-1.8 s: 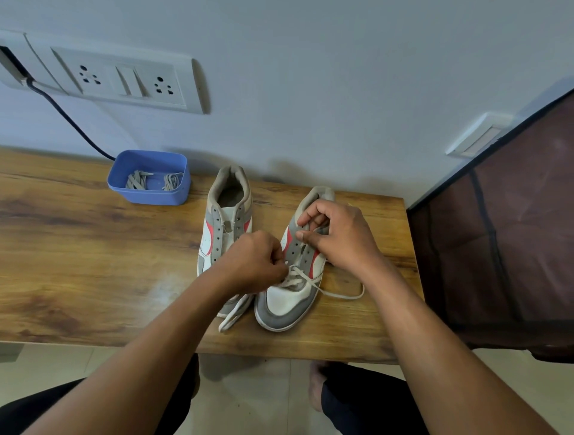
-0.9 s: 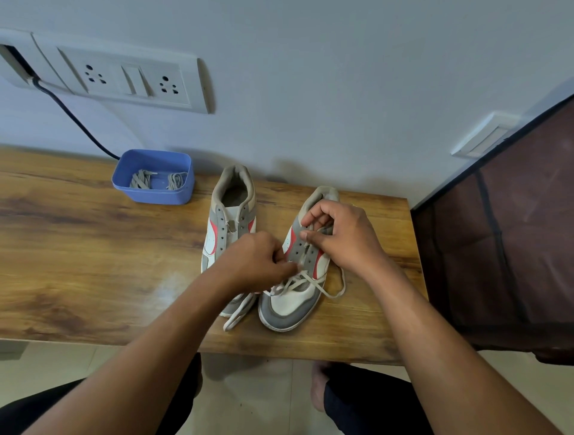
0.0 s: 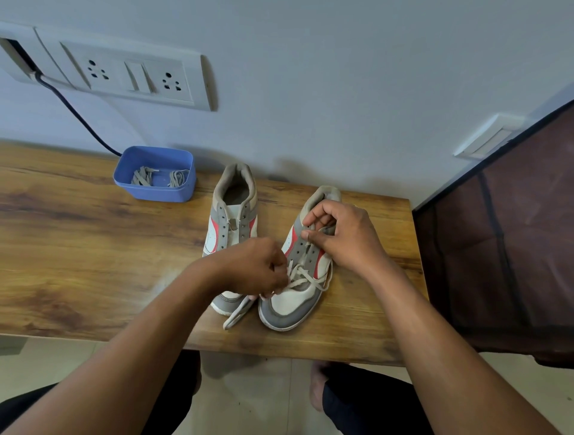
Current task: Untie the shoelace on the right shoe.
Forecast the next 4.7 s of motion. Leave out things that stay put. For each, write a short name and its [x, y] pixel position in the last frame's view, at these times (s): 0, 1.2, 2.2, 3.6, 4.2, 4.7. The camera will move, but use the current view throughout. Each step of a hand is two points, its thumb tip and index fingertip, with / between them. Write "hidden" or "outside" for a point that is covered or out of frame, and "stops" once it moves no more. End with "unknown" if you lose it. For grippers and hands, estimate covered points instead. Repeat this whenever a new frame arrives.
white and grey sneaker: [302, 260] [304, 260] [304, 261] [309, 247] stops
off-white shoelace: [295, 278] [284, 285] [290, 287] [301, 288] [301, 287] [301, 281]
left hand: [284, 273]/[276, 285] [298, 264]/[279, 275] [293, 264]/[276, 271] [309, 241]/[319, 230] [306, 247]/[321, 231] [302, 245]/[315, 228]
right hand: [302, 236]/[308, 225] [302, 236]/[307, 225] [302, 236]/[308, 225] [326, 235]/[336, 240] [321, 255]/[330, 257] [322, 251]/[334, 259]

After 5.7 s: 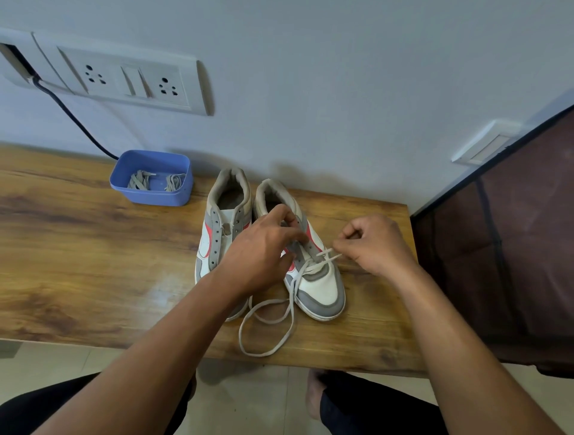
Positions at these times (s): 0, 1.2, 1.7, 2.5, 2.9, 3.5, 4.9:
white and grey sneaker: [301, 251] [299, 251] [299, 252] [299, 252] [299, 252] [299, 251] [293, 241]
left hand: [297, 250]/[309, 234] [295, 251]/[309, 236] [294, 250]/[308, 236] [295, 250]/[309, 235] [295, 250]/[307, 235] [295, 250]/[308, 235] [258, 259]/[266, 253]
right hand: [330, 244]/[335, 244] [324, 251]/[326, 249] [326, 248]/[327, 246] [324, 247]/[325, 248] [333, 243]/[333, 240] [328, 247]/[329, 245] [310, 257]/[326, 264]

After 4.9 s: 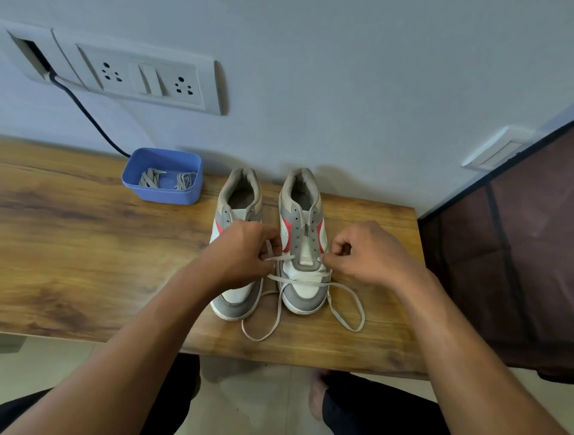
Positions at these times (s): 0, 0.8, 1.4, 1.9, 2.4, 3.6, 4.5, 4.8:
off-white shoelace: [299, 282] [299, 286] [300, 287] [302, 288] [307, 276] [311, 273] [302, 274] [301, 274]
left hand: [269, 259]/[277, 253] [288, 250]/[310, 226] [293, 247]/[311, 225] [293, 246]/[310, 229] [294, 245]/[311, 228] [296, 255]/[310, 233] stops
right hand: [321, 258]/[337, 266] [309, 264]/[313, 261] [311, 269]/[313, 261] [315, 265]/[316, 262] [324, 257]/[325, 255] [334, 253]/[334, 248] [327, 267]/[325, 259] [325, 265]/[323, 256]

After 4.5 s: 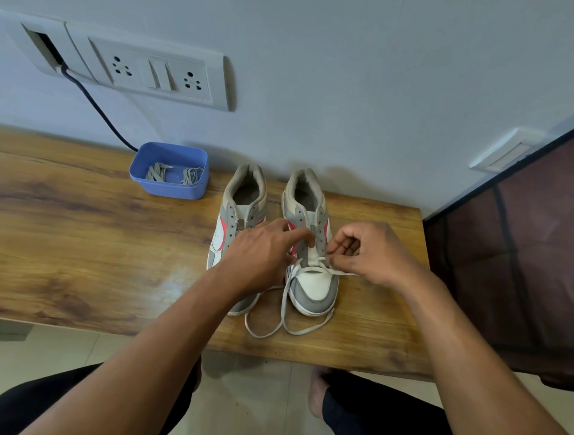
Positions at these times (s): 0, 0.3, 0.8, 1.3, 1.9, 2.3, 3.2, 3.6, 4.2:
off-white shoelace: [305, 272] [304, 271] [309, 269] [314, 266] [314, 267] [314, 268] [312, 269] [312, 269] [293, 299]
right hand: [330, 265]/[329, 257] [329, 263]/[327, 254] [329, 256]/[329, 251] [339, 252]/[339, 247] [330, 259]/[330, 254] [339, 255]/[337, 249] [324, 263]/[324, 256] [320, 262]/[323, 256] [325, 277]/[322, 273]

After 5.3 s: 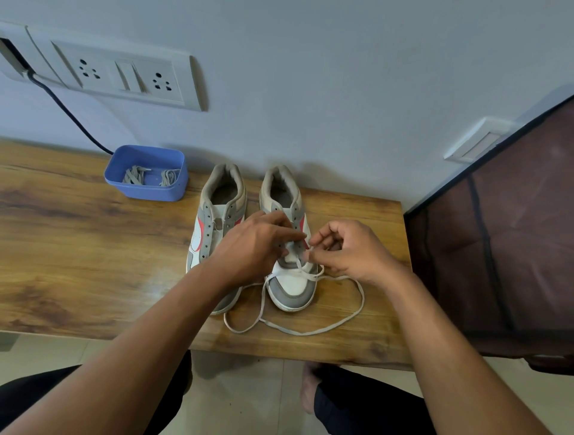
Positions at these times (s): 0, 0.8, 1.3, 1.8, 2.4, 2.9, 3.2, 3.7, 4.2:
off-white shoelace: [305, 276] [299, 270] [302, 268] [301, 270] [302, 269] [299, 268] stops
right hand: [307, 258]/[312, 246] [306, 262]/[307, 254] [320, 254]/[319, 251] [314, 256]/[316, 249] [320, 252]/[322, 248] [309, 256]/[310, 250] [313, 255]/[313, 248] [317, 252]/[318, 248] [322, 247]/[323, 241]

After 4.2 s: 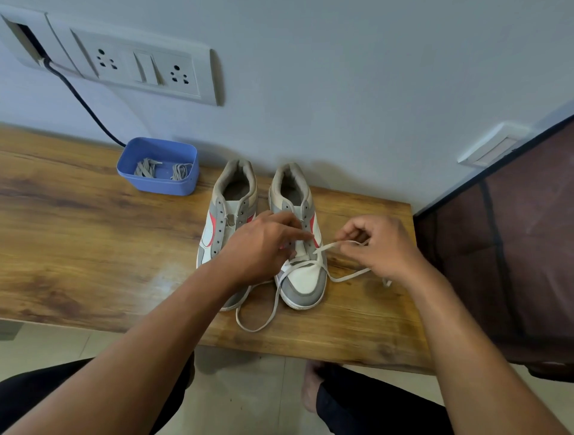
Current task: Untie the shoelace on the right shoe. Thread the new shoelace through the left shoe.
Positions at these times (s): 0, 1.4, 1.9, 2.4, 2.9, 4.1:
off-white shoelace: [310, 265] [301, 268] [296, 277] [298, 229] [208, 232] outside
left hand: [294, 245]/[315, 230] [286, 286]/[273, 287] [300, 260]/[296, 265] [290, 253]/[293, 260] [186, 245]/[183, 262] outside
right hand: [334, 247]/[336, 241] [334, 295]/[339, 286] [312, 284]/[306, 245] [309, 220]/[309, 210] [225, 246]/[223, 240] outside

